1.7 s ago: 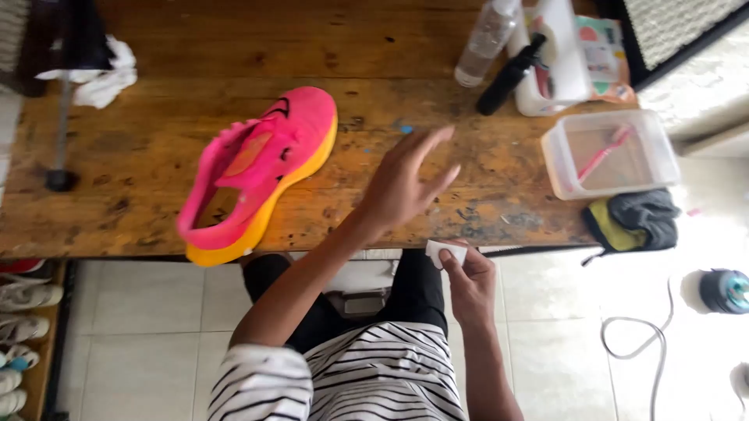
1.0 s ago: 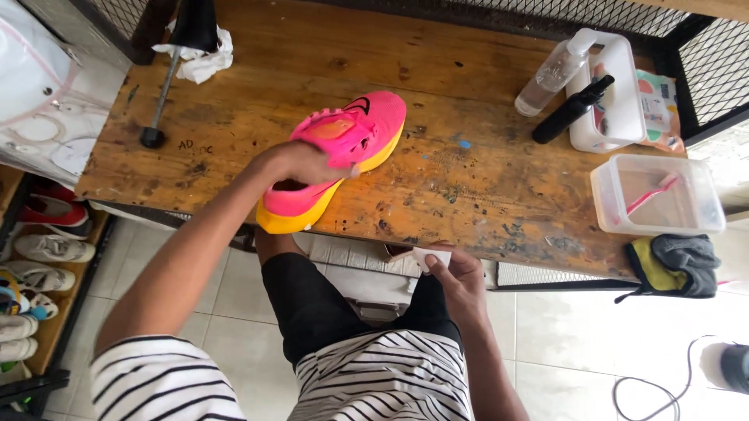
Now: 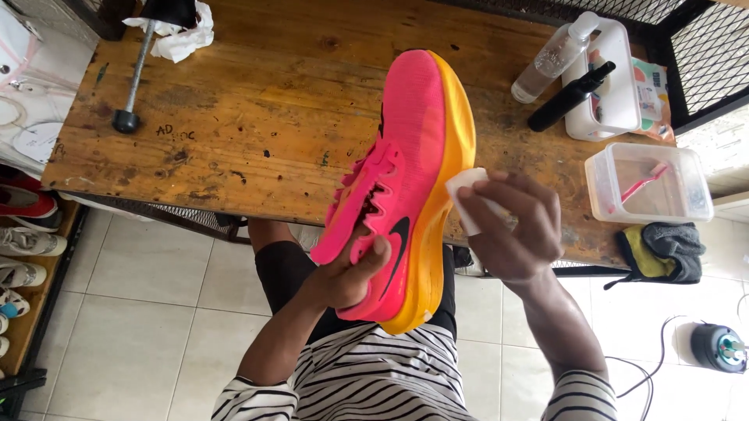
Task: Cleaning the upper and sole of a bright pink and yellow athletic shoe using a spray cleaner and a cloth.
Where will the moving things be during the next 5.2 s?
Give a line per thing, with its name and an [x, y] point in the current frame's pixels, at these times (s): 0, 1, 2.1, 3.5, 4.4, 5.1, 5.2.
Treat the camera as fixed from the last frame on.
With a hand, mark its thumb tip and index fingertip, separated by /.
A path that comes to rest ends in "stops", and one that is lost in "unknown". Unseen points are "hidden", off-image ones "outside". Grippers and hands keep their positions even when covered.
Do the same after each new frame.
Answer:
pink and yellow athletic shoe: [405, 193] [422, 187] [429, 187] [440, 187] [447, 191] [447, 182] [448, 183]
small white cleaning wipe: [469, 196] [487, 193] [475, 218] [469, 234] [481, 225] [477, 221] [462, 234]
left hand: [401, 250]/[391, 188] [406, 255]/[395, 269] [412, 264]/[428, 228] [421, 256]/[436, 218] [425, 253]/[441, 211] [423, 245]/[438, 211] [414, 236]/[427, 202]
right hand: [460, 199]/[461, 200] [468, 209]/[473, 213] [467, 229]/[474, 223] [458, 244]/[457, 234] [473, 234]/[470, 226] [459, 234]/[464, 228] [454, 240]/[455, 235]

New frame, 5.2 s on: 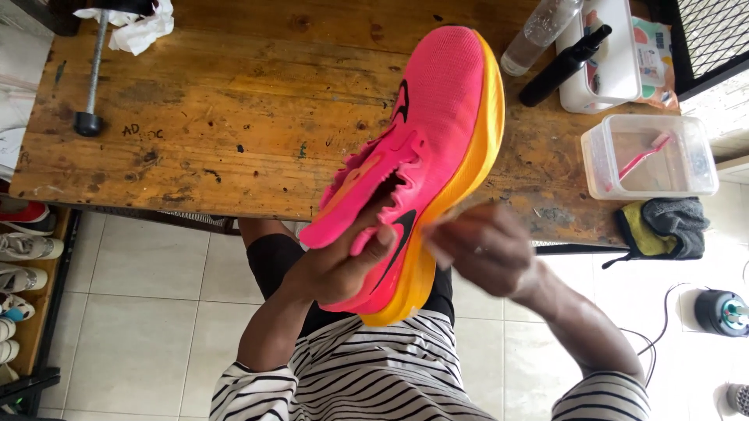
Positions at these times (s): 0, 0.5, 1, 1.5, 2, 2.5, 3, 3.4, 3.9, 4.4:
pink and yellow athletic shoe: [421, 178] [409, 176] [405, 178] [405, 153] [378, 147] [397, 152] [396, 157] [312, 161] [349, 139] [373, 152]
small white cleaning wipe: [442, 229] [450, 216] [444, 224] [455, 203] [440, 257] [437, 198] [423, 224] [451, 205] [444, 211] [447, 210]
left hand: [392, 234]/[404, 196] [372, 220]/[384, 173] [370, 214]/[377, 161] [377, 200]/[379, 137] [354, 204]/[358, 149] [389, 236]/[398, 190] [386, 223]/[396, 181] [311, 207]/[323, 172] [348, 165]/[378, 131] [409, 190]/[394, 148]
right hand: [434, 236]/[434, 231] [451, 234]/[444, 232] [438, 244]/[431, 236] [453, 223]/[445, 215] [455, 274]/[441, 264] [431, 214]/[424, 206] [416, 234]/[413, 220] [453, 209]/[444, 203] [448, 216]/[438, 207] [445, 212]/[439, 208]

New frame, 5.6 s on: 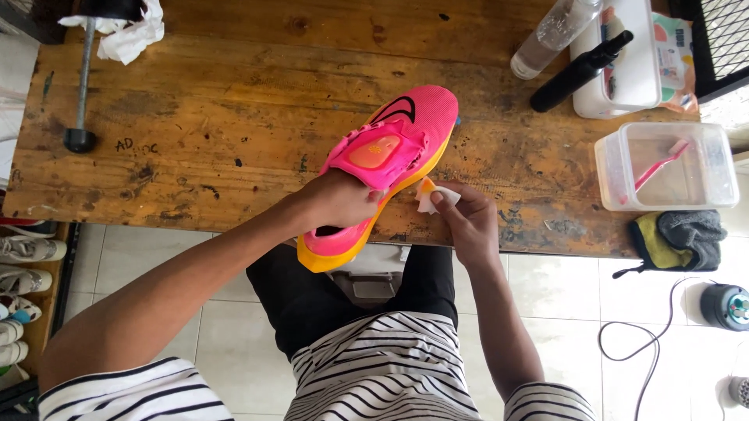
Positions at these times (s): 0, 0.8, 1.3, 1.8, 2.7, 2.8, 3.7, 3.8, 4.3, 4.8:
pink and yellow athletic shoe: [379, 170] [372, 162] [404, 149] [411, 153] [404, 142] [415, 139] [396, 130] [388, 131] [393, 130] [396, 149]
small white cleaning wipe: [434, 195] [432, 230] [446, 227] [452, 226] [450, 226] [451, 226] [438, 228] stops
left hand: [374, 191]/[369, 203] [364, 180]/[354, 185] [385, 212]/[387, 206] [391, 225]/[394, 196] [394, 205]/[390, 195] [399, 213]/[398, 191] [382, 196]/[385, 171] [377, 189]/[380, 166] [379, 163]/[391, 141] [406, 157]/[404, 141]
right hand: [432, 195]/[429, 185] [426, 232]/[427, 226] [435, 226]/[435, 215] [430, 230]/[431, 216] [434, 226]/[433, 215] stops

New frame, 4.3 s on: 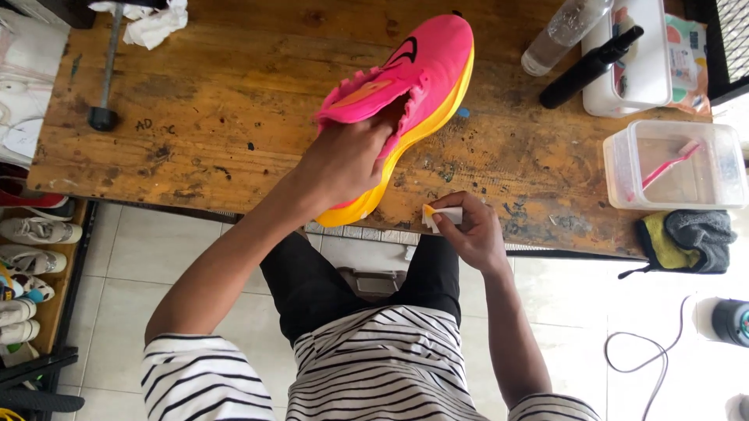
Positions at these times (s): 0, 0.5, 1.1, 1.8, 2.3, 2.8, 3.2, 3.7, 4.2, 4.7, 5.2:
pink and yellow athletic shoe: [398, 115] [401, 134] [397, 133] [390, 127] [389, 127] [383, 125] [407, 135] [419, 122] [416, 126] [406, 125] [386, 90]
left hand: [383, 146]/[395, 126] [410, 142]/[409, 127] [407, 138]/[414, 100] [398, 127]/[407, 79] [396, 126]/[402, 89] [391, 122]/[379, 109] [367, 148]/[372, 135] [385, 135]/[366, 140] [389, 132]/[367, 153] [391, 132]/[375, 148] [378, 117]/[385, 118]

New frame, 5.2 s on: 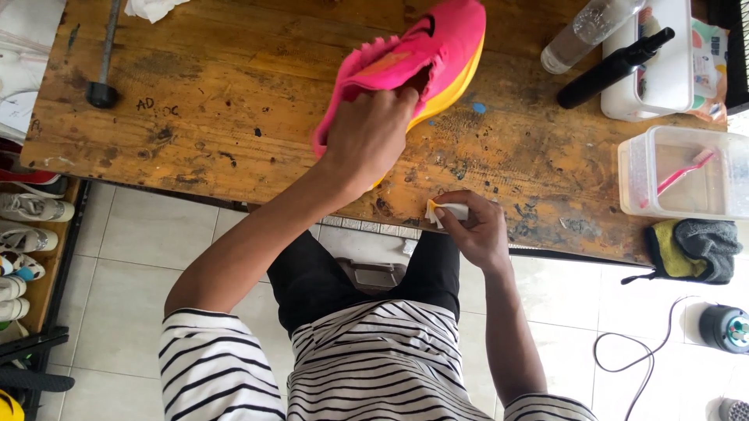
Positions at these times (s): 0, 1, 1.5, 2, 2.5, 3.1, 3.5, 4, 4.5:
pink and yellow athletic shoe: [404, 80] [414, 110] [426, 121] [437, 125] [434, 120] [435, 116] [441, 122] stops
small white cleaning wipe: [444, 212] [443, 210] [452, 218] [439, 210] [443, 198] [442, 193] [457, 188] [423, 185] [426, 185]
left hand: [393, 107]/[401, 109] [381, 171]/[358, 97] [390, 165]/[371, 135] [404, 171]/[382, 138] [399, 163]/[378, 130] [396, 163]/[375, 126] [406, 173]/[380, 131] stops
right hand: [438, 208]/[437, 202] [440, 209]/[437, 199] [459, 216]/[468, 204] [451, 210]/[447, 215] [451, 195]/[449, 207] [458, 195]/[449, 200] [452, 190]/[464, 182] [426, 191]/[420, 186] [429, 193]/[420, 189]

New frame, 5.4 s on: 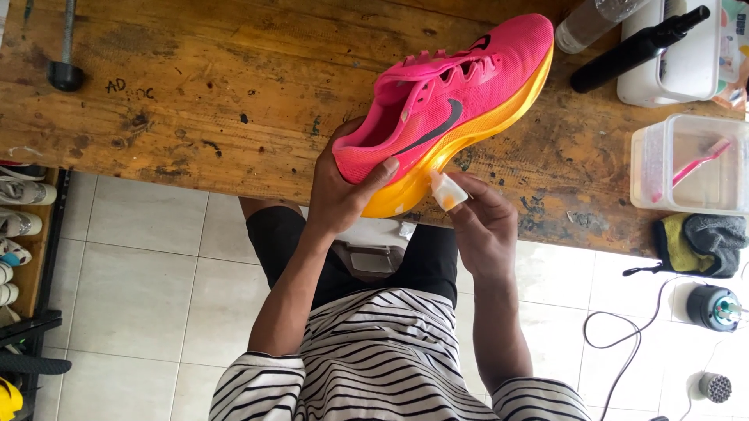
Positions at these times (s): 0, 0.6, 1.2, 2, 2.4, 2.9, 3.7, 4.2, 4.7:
pink and yellow athletic shoe: [442, 115] [440, 112] [438, 109] [451, 116] [453, 118] [455, 119] [433, 103] [460, 114] [436, 119]
small white cleaning wipe: [447, 191] [462, 194] [506, 143] [475, 153] [465, 168] [466, 174] [461, 186] [482, 195] [480, 189]
left hand: [404, 168]/[378, 120] [400, 162]/[378, 121] [397, 155]/[379, 119] [408, 172]/[381, 124] [412, 175]/[383, 123] [413, 178]/[384, 125] [351, 151]/[357, 137] [338, 168]/[379, 152] [333, 188]/[373, 166]
right hand: [450, 205]/[452, 178] [447, 192]/[451, 183] [507, 140]/[505, 134] [477, 150]/[466, 145] [464, 158]/[455, 154] [464, 157]/[457, 155] [469, 182]/[476, 170] stops

